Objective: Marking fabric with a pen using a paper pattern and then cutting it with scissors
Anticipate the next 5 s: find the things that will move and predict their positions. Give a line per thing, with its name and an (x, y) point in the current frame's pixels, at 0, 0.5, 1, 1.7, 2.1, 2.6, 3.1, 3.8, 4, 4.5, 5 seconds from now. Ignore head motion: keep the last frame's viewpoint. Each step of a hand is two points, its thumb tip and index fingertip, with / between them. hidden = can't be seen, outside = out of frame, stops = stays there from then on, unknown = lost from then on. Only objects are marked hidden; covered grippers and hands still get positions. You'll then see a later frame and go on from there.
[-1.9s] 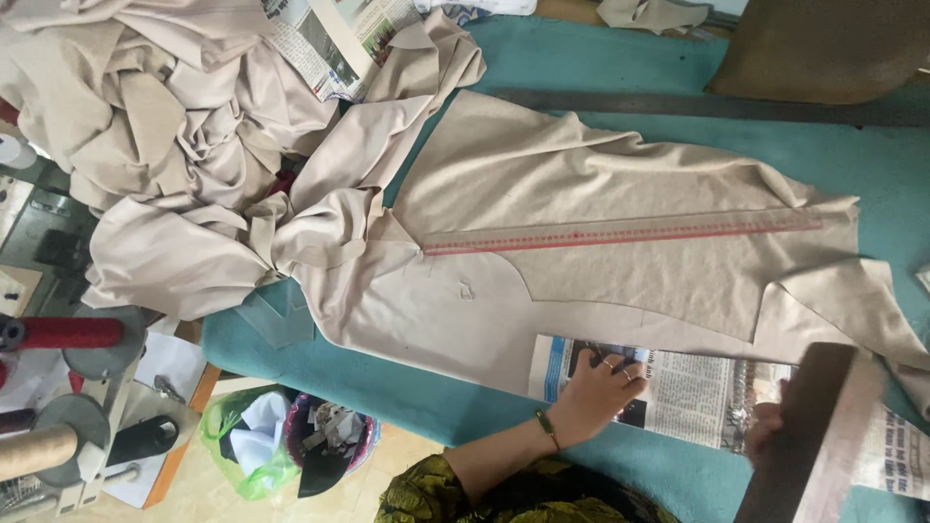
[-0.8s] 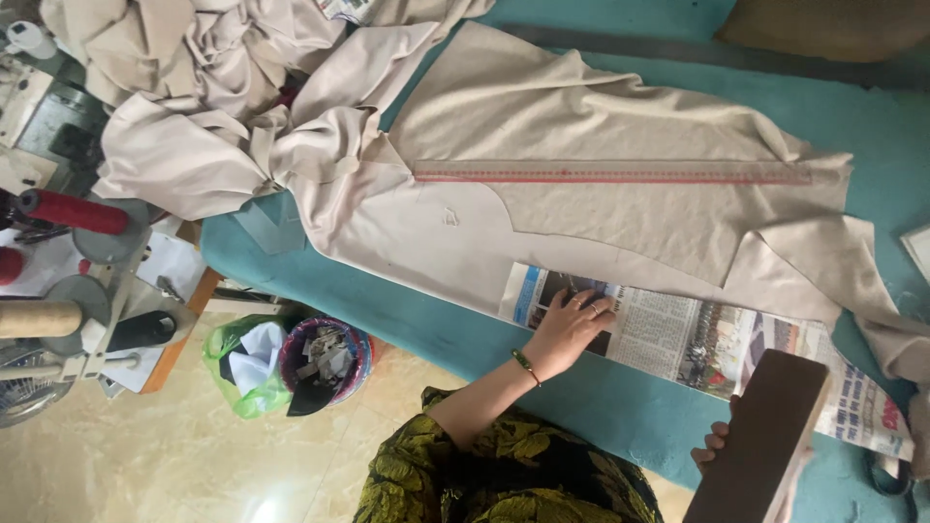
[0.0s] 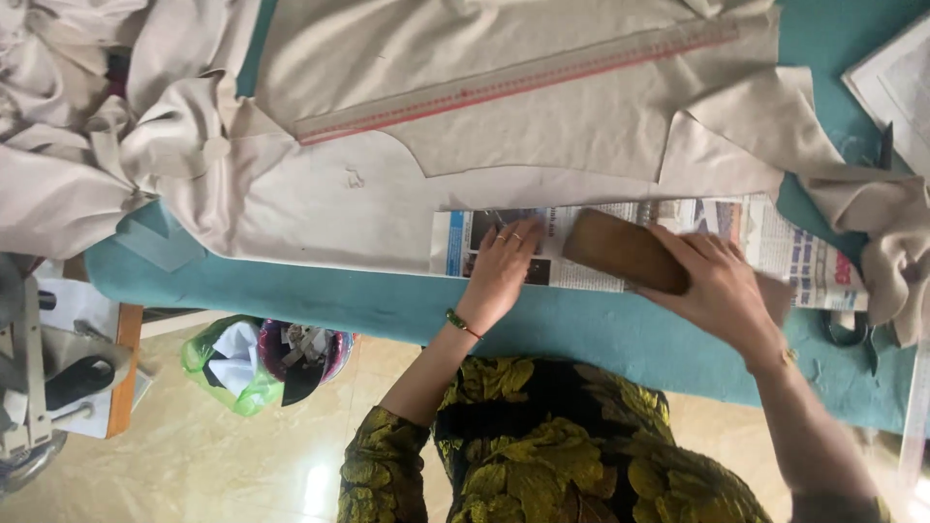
brown wooden block: (668, 267) (640, 253) (635, 255) (645, 256) stops
beige fabric scrap strip: (843, 196) (843, 196) (843, 196) (843, 196) (843, 196) (843, 196) (843, 196) (843, 196) (847, 213) (782, 233) (812, 221)
left hand: (514, 263)/(541, 230) (519, 273)/(529, 227) (516, 289)/(505, 248) (509, 295)/(501, 255) (509, 299)/(502, 261) (626, 313)/(654, 280) (710, 286)/(697, 233) (763, 274)/(742, 243) (765, 274)/(737, 242) (759, 274)/(735, 242) (770, 269)/(746, 238)
right hand: (643, 294)/(654, 227) (610, 279)/(605, 222) (608, 281)/(606, 222) (640, 281)/(694, 249) (738, 321)/(774, 295) (738, 322)/(776, 294) (742, 327)/(779, 300) outside (886, 254)/(914, 249) (773, 270)/(784, 264) (808, 258)/(804, 255)

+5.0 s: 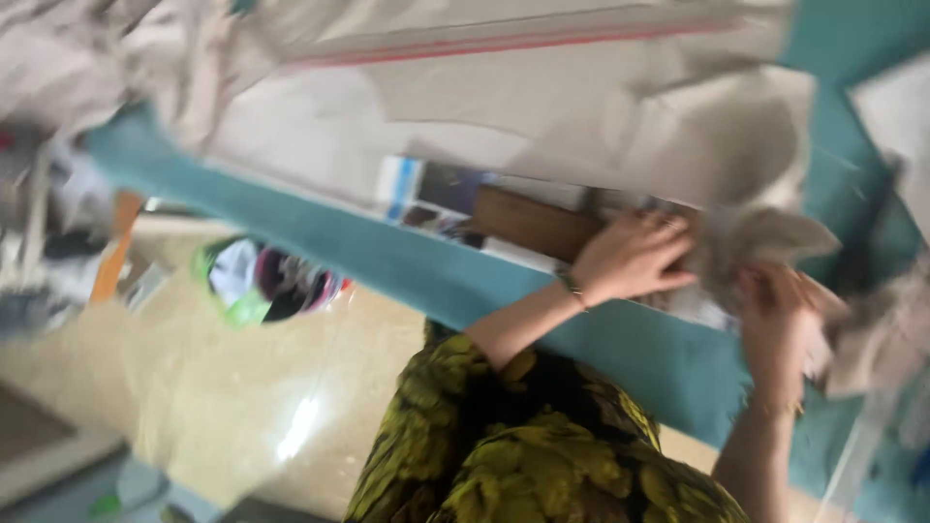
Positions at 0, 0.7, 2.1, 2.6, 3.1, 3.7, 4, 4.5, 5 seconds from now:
beige fabric scrap strip: (777, 247) (791, 251) (792, 281) (847, 263) (831, 250) stops
blue marking pen: hidden hidden hidden hidden hidden outside (809, 269) (773, 214) (766, 211)
left hand: (698, 279)/(686, 243) (696, 270)/(690, 251) (704, 274)/(701, 245) (817, 190)/(832, 137) (709, 278)/(704, 247) (699, 277)/(697, 242) (705, 275)/(698, 241) (704, 278)/(698, 249) (697, 279)/(696, 249)
right hand: (749, 279)/(747, 276) (840, 319)/(876, 298) (827, 334)/(846, 352) (856, 320)/(887, 327) (887, 306)/(901, 310) outside (837, 273)/(806, 261) (750, 198)/(742, 205) (752, 195)/(741, 206)

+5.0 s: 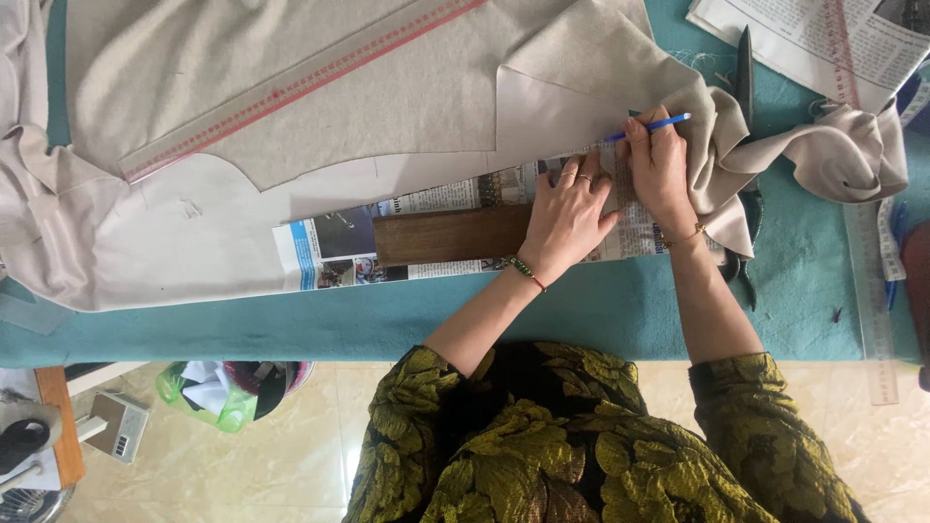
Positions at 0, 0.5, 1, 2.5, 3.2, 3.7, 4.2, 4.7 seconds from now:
blue marking pen: (650, 126) (655, 126) (668, 276) (670, 188) (568, 141) (611, 131) (621, 126) (515, 151)
left hand: (618, 215)/(606, 186) (616, 217)/(605, 187) (591, 221)/(605, 180) (617, 231)/(595, 181) (616, 239)/(590, 177) (618, 238)/(591, 176) (619, 232)/(599, 165) (618, 227)/(603, 179)
right hand: (631, 117)/(627, 130) (646, 117)/(632, 128) (654, 259)/(639, 267) (657, 183)/(657, 183) (550, 146)/(551, 145) (590, 134)/(592, 135) (604, 129)/(602, 131) (511, 163)/(517, 156)

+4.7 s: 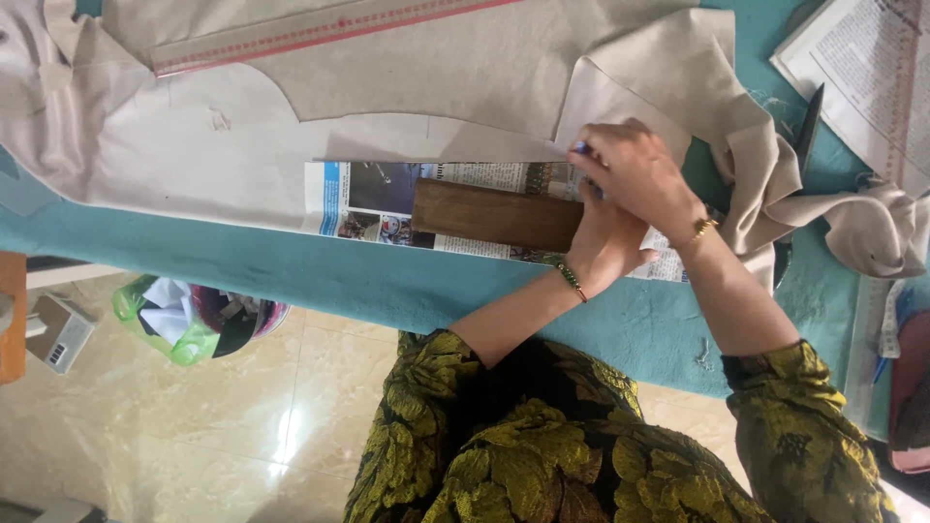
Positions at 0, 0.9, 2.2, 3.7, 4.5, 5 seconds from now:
blue marking pen: (580, 148) (585, 137) (349, 136) (287, 138) (288, 200) (293, 126)
left hand: (651, 249)/(648, 199) (656, 247)/(650, 195) (407, 204)/(378, 169) (410, 206)/(355, 170) (413, 208)/(370, 172) (409, 206)/(351, 165)
right hand: (572, 159)/(581, 155) (564, 149)/(570, 144) (346, 152)/(369, 148) (275, 151)/(274, 144) (276, 205)/(283, 201) (281, 135)/(291, 136)

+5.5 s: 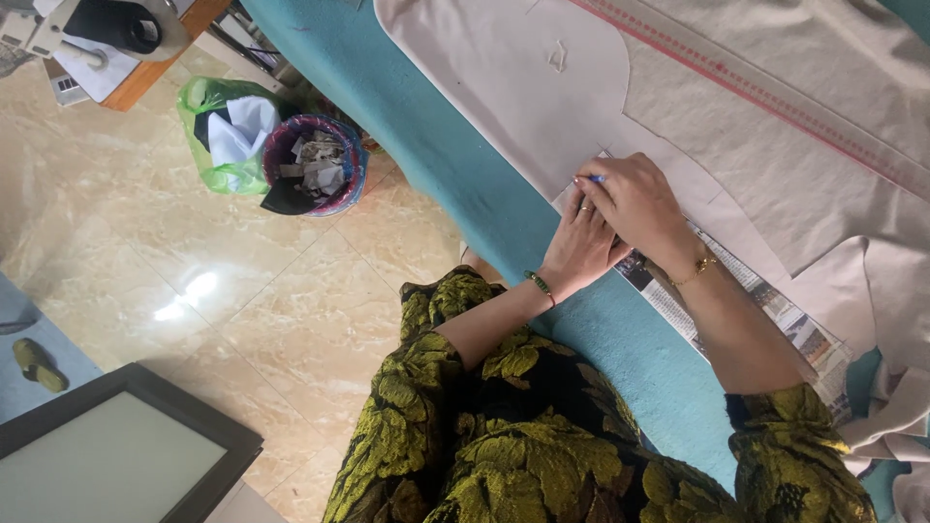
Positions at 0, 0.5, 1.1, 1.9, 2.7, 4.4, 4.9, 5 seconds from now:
brown wooden block: (712, 312) (712, 312) (712, 312) (712, 312) (712, 312) hidden outside outside
newspaper sleeve pattern: (719, 293) (719, 293) (719, 293) (719, 293) (719, 293) (768, 320) outside outside
blue marking pen: (591, 179) (575, 197) (668, 279) (838, 441) (888, 431) hidden outside outside
left hand: (641, 244)/(629, 192) (632, 236)/(630, 199) (638, 241)/(636, 182) (641, 253)/(675, 236) (691, 365)/(704, 367) (692, 313)/(709, 310) outside outside
right hand: (576, 182)/(577, 179) (559, 199)/(561, 198) (656, 272)/(647, 250) (831, 413)/(850, 399) (795, 385)/(832, 367) unknown

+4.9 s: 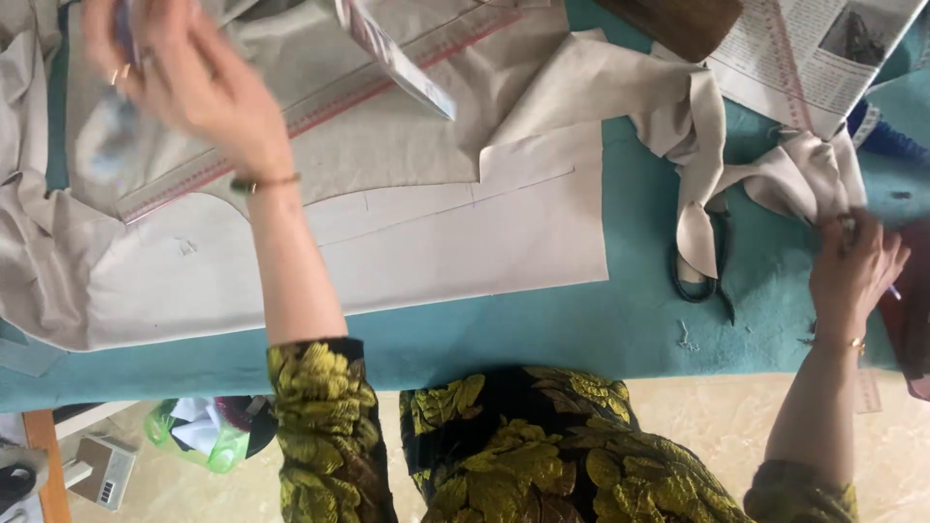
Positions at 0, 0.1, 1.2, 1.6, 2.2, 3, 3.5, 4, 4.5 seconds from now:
newspaper sleeve pattern: (291, 17) (281, 11) outside stops
blue marking pen: (886, 285) (887, 300) hidden hidden (602, 418) (677, 362) (614, 211) (614, 267) hidden
shorter clear plastic ruler: (857, 291) (859, 293) (834, 332) (764, 300) (590, 326) (600, 341) (597, 331) (599, 337) (587, 335)
left hand: (190, 10)/outside outside (537, 253)/(544, 213) (551, 254)/(554, 213) (586, 265)/(577, 202) (590, 273)/(573, 198) (582, 272)/(571, 202) (591, 275)/(572, 199) (584, 272)/(573, 200)
right hand: (834, 218)/(849, 215) (840, 231)/(856, 223) (820, 334)/(819, 345) (741, 345)/(723, 351) (595, 406)/(588, 408) (710, 362)/(680, 336) (626, 217)/(614, 203) (627, 271)/(610, 269) (624, 408)/(617, 402)

